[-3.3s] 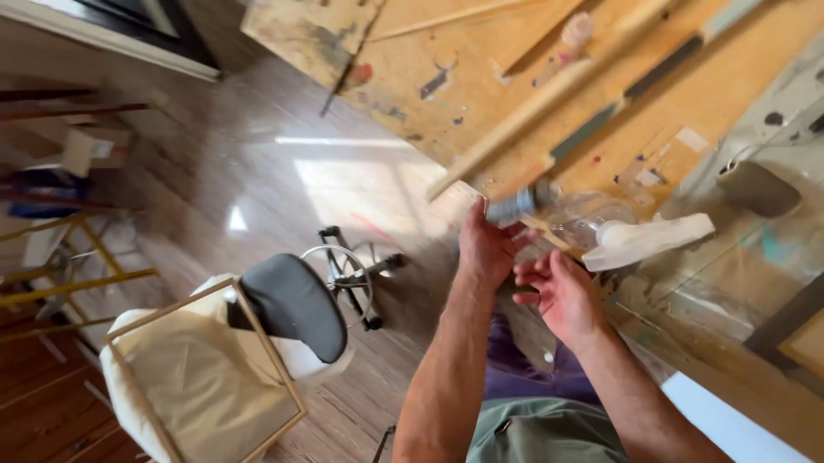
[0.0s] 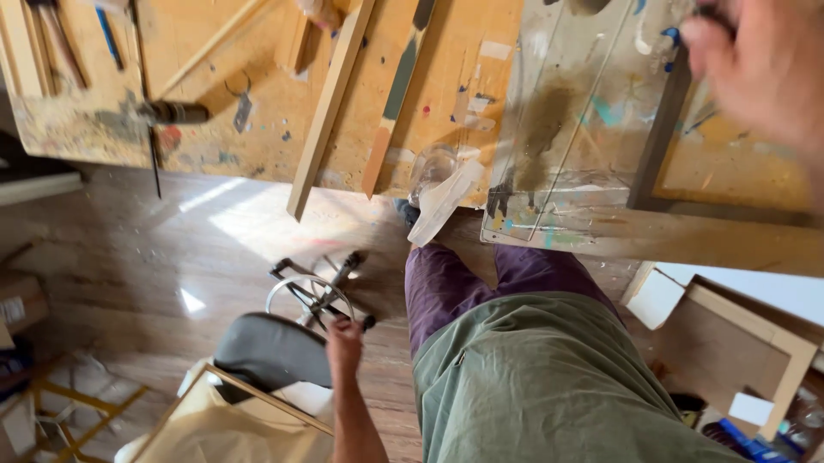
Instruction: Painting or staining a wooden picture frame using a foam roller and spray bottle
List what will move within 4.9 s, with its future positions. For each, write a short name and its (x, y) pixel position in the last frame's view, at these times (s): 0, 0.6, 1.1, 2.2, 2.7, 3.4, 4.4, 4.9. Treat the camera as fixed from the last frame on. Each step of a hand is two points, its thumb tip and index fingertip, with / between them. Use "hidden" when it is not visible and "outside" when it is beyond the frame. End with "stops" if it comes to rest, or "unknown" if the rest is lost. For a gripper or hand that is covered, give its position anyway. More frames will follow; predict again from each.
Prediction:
small foam paint roller: (587, 5) (542, 170) (538, 179) (520, 193) (534, 201) (699, 230) (698, 217) (713, 206)
left hand: (355, 323)/(345, 323) (316, 291)/(307, 283) (313, 285)/(306, 276) (312, 279)/(306, 271) (319, 275)/(314, 266) (405, 306)/(400, 301) (456, 319)/(449, 317) (502, 322)/(491, 317)
right hand: outside (538, 229)/(519, 243) (530, 239)/(510, 251) (521, 250)/(502, 266) (549, 262)/(529, 275) (786, 255)/(774, 267) (792, 231)/(779, 241) (812, 224)/(797, 223)

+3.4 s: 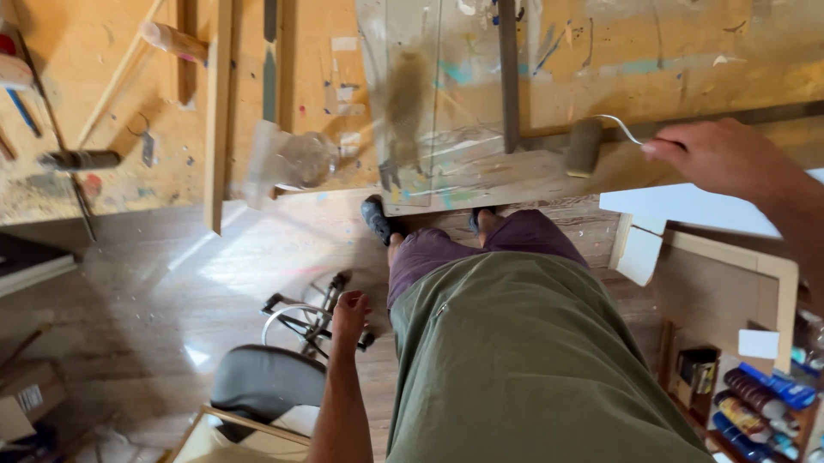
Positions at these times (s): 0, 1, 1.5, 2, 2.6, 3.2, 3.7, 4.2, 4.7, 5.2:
small foam paint roller: (583, 147) (589, 136) (605, 123) (557, 138) (530, 151) (545, 142) (551, 143) (561, 148) (577, 138) (631, 131)
left hand: (364, 296)/(362, 294) (413, 297)/(410, 297) (456, 290)/(449, 288) (499, 308)/(487, 308) (458, 305)/(447, 302) (434, 301)/(428, 298) (427, 288)/(418, 288) (423, 284)/(419, 281) (425, 286)/(421, 283) (430, 287)/(425, 284)
right hand: (649, 143)/(654, 161) (656, 122)/(657, 137) (674, 112)/(670, 117) (622, 126)/(626, 131) (590, 142)/(602, 142) (604, 143)/(609, 145) (609, 160)/(617, 159) (621, 152)/(631, 157) (644, 134)/(658, 147) (701, 129)/(706, 130)

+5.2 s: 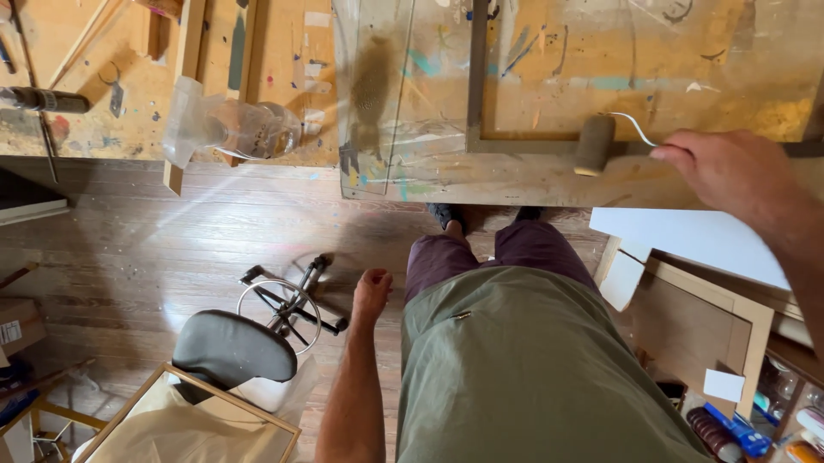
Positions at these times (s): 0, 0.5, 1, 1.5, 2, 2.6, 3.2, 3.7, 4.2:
small foam paint roller: (594, 145) (558, 146) (590, 158) (749, 152) (769, 149) (690, 146) (601, 145) (681, 141) outside
left hand: (389, 277)/(387, 273) (405, 278)/(403, 275) (424, 284)/(420, 280) (446, 292)/(440, 289) (464, 290)/(458, 286) (480, 294)/(472, 289) (450, 296)/(444, 293) (433, 281)/(427, 277) (432, 269)/(426, 265)
right hand: (658, 152)/(668, 154) (621, 158)/(625, 166) (655, 163)/(654, 157) outside outside (759, 153)/(768, 158) (658, 150)/(662, 157) (756, 145)/(746, 151) outside

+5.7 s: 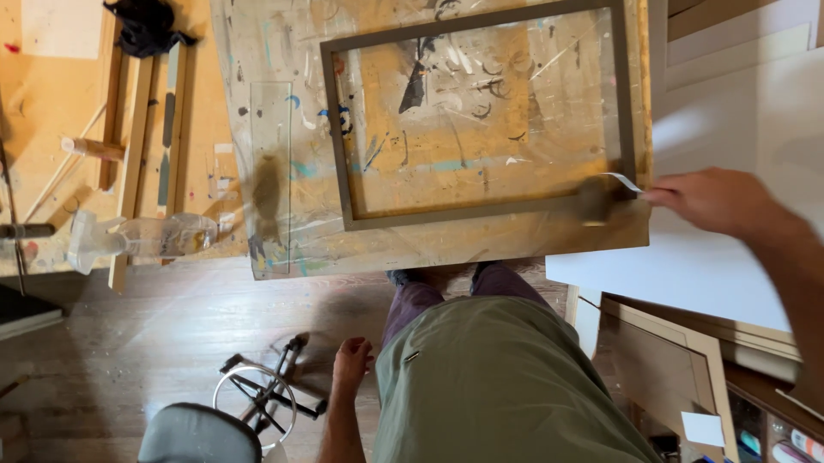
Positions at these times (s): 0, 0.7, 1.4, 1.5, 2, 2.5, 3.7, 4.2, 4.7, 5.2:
small foam paint roller: (595, 199) (377, 227) (358, 224) (392, 222) (402, 223) (452, 219) (597, 201) (645, 197) (689, 163) (637, 128)
left hand: (367, 343)/(366, 341) (359, 360)/(355, 361) (343, 354)/(341, 354) (340, 355)/(338, 356) (322, 348)/(326, 344) (322, 345)/(326, 343) (370, 329)/(368, 325) (400, 331)/(396, 328) (404, 337)/(401, 335) (362, 332)/(361, 328)
right hand: (648, 194)/(648, 191) (420, 216)/(434, 227) (397, 226)/(411, 227) (430, 224)/(445, 227) (437, 225)/(462, 233) (482, 215)/(511, 226) (646, 191)/(658, 196) (705, 187)/(715, 198) (732, 212)/(714, 227) (649, 177)/(651, 196)

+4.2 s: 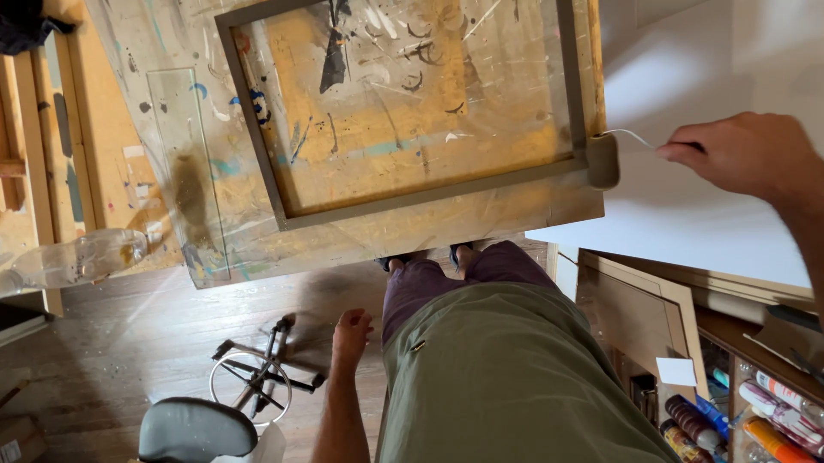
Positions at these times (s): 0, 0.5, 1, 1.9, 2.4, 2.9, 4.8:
small foam paint roller: (603, 161) (648, 119) (590, 83) (603, 166) (588, 5) (586, 17) hidden
left hand: (367, 316)/(365, 312) (373, 322)/(371, 318) (330, 320)/(330, 315) (347, 301)/(346, 297) (355, 315)/(355, 311) (364, 302)/(363, 297) (395, 307)/(394, 305)
right hand: (663, 147)/(676, 156) (693, 172)/(675, 189) (604, 139)/(609, 159) (621, 220)/(619, 238) (605, 76)/(603, 85) (601, 81)/(596, 92) unknown

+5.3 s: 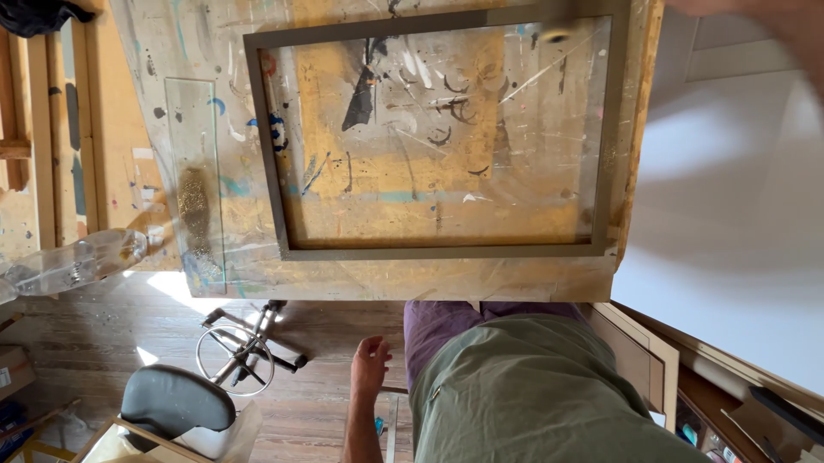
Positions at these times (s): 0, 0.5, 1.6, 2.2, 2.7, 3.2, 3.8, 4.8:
small foam paint roller: hidden hidden (605, 275) (464, 260) (214, 266) (254, 255) (255, 253) (229, 125)
left hand: (384, 343)/(383, 339) (383, 343)/(382, 339) (341, 331)/(340, 324) (332, 355)/(334, 350) (248, 359)/(250, 356) (215, 338)/(219, 333) (216, 336)/(219, 333) (206, 334)/(213, 331)

